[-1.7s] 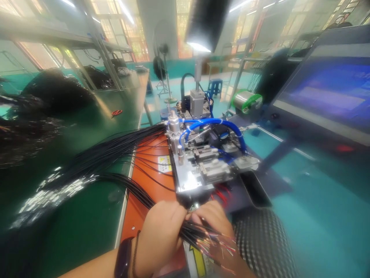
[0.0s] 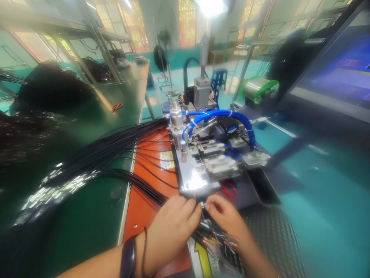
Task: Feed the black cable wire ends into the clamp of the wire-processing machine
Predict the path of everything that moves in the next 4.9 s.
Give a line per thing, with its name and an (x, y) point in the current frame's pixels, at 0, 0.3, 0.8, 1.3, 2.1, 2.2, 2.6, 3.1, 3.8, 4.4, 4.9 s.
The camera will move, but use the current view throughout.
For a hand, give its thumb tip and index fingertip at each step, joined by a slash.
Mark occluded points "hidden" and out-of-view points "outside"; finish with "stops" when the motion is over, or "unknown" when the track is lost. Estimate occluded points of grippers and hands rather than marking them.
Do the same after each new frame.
left hand: (194, 219)/(204, 208) (190, 218)/(204, 207) (195, 218)/(201, 209) (177, 232)/(188, 212) (176, 217)/(189, 207) (176, 221)/(190, 207) (189, 229)/(199, 219) (186, 210)/(188, 208) (185, 215)/(197, 205) (190, 219)/(200, 207) (189, 218)/(203, 206)
right hand: (206, 204)/(207, 209) (204, 201)/(206, 208) (205, 199)/(202, 200) (206, 201)/(208, 207) (206, 226)/(198, 217) (205, 216)/(200, 212) (189, 224)/(188, 224) (209, 207)/(205, 204) (200, 207)/(197, 212) (209, 205)/(208, 212) (207, 204)/(209, 211)

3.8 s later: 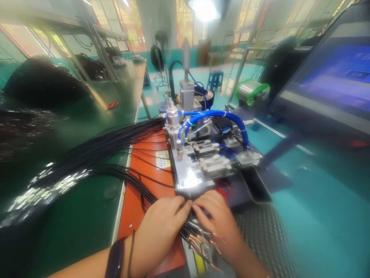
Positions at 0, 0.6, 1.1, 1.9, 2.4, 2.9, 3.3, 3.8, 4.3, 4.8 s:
left hand: (180, 213)/(192, 204) (185, 217)/(195, 205) (184, 217)/(198, 204) (183, 216)/(190, 210) (174, 226)/(183, 212) (173, 220)/(180, 214) (170, 209)/(181, 204) (184, 216)/(186, 216) (179, 215)/(189, 207) (183, 212)/(184, 213)
right hand: (195, 205)/(191, 210) (204, 203)/(203, 210) (202, 203)/(204, 209) (200, 199)/(195, 195) (200, 198)/(201, 202) (203, 233)/(193, 231) (198, 226)/(190, 211) (193, 210)/(189, 209) (199, 207)/(199, 204) (197, 214)/(196, 220)

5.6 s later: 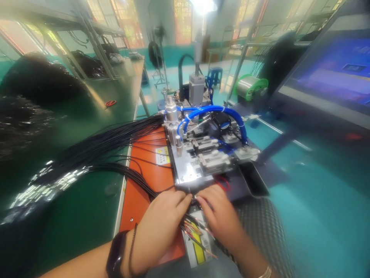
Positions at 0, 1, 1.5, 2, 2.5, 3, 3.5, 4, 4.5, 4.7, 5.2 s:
left hand: (183, 206)/(193, 198) (183, 208)/(197, 198) (186, 210)/(195, 200) (184, 210)/(190, 205) (175, 224)/(182, 210) (173, 223)/(180, 216) (170, 205)/(174, 211) (173, 206)/(176, 211) (186, 208)/(189, 206) (185, 208)/(187, 202) (181, 208)/(184, 206)
right hand: (200, 197)/(195, 202) (201, 197)/(200, 200) (199, 194)/(194, 190) (199, 191)/(198, 196) (197, 192)/(199, 199) (198, 232)/(186, 231) (200, 219)/(188, 210) (197, 205)/(194, 206) (200, 204)/(198, 204) (203, 202)/(200, 201) (199, 201)/(197, 205)

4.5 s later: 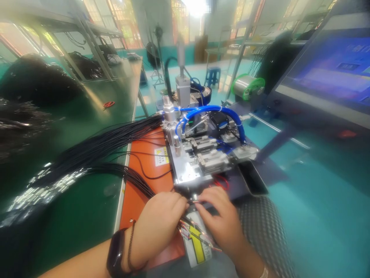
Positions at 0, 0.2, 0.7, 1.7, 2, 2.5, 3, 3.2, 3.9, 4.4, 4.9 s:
left hand: (185, 208)/(188, 206) (184, 207)/(186, 202) (180, 208)/(183, 206) (185, 208)/(195, 199) (184, 207)/(194, 199) (182, 208)/(195, 198) (180, 211)/(196, 197) (182, 211)/(196, 199) (176, 214)/(182, 210) (179, 241)/(183, 202) (180, 244)/(180, 217)
right hand: (199, 203)/(197, 203) (202, 202)/(199, 201) (198, 200)/(196, 205) (200, 197)/(199, 202) (200, 196)/(201, 203) (200, 192)/(196, 195) (199, 194)/(199, 199) (199, 192)/(194, 191) (199, 195)/(200, 200) (200, 215)/(191, 208) (196, 223)/(187, 224)

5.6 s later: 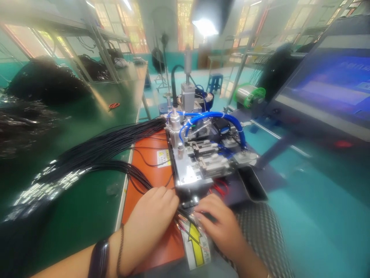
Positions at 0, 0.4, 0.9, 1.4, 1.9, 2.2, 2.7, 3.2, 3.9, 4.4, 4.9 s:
bundle of black cables with stripped ends: (135, 175) (135, 175) (137, 182) (137, 182) (138, 182) (139, 179) (139, 180) (140, 180) (142, 180) stops
left hand: (166, 204)/(174, 205) (170, 205)/(173, 212) (183, 208)/(187, 207) (184, 211)/(187, 211) (187, 219)/(188, 219) (186, 210)/(194, 202) (186, 211)/(194, 203) (184, 211)/(195, 202) stops
right hand: (198, 212)/(195, 215) (193, 220)/(188, 218) (198, 207)/(196, 211) (195, 217)/(193, 215) (196, 211)/(190, 214) (200, 205)/(201, 210) (201, 200)/(201, 206) (200, 199)/(199, 200) (201, 196)/(200, 201) (202, 196)/(199, 200) (203, 198)/(201, 203)

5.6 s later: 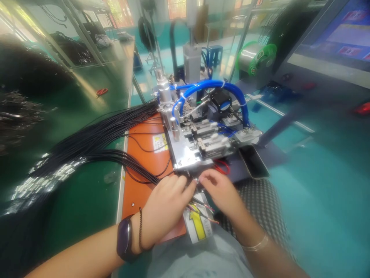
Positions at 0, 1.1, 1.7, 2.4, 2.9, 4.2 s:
bundle of black cables with stripped ends: (138, 168) (137, 167) (138, 169) (136, 168) (132, 168) (131, 173)
left hand: (185, 193)/(196, 183) (184, 192)/(187, 190) (182, 195)/(188, 190) (174, 199)/(183, 188) (177, 197)/(183, 193) (180, 197)/(184, 202)
right hand: (201, 177)/(201, 182) (201, 180)/(192, 176) (197, 177)/(203, 183) (201, 180)/(198, 184) (203, 208)/(190, 205) (199, 190)/(199, 193)

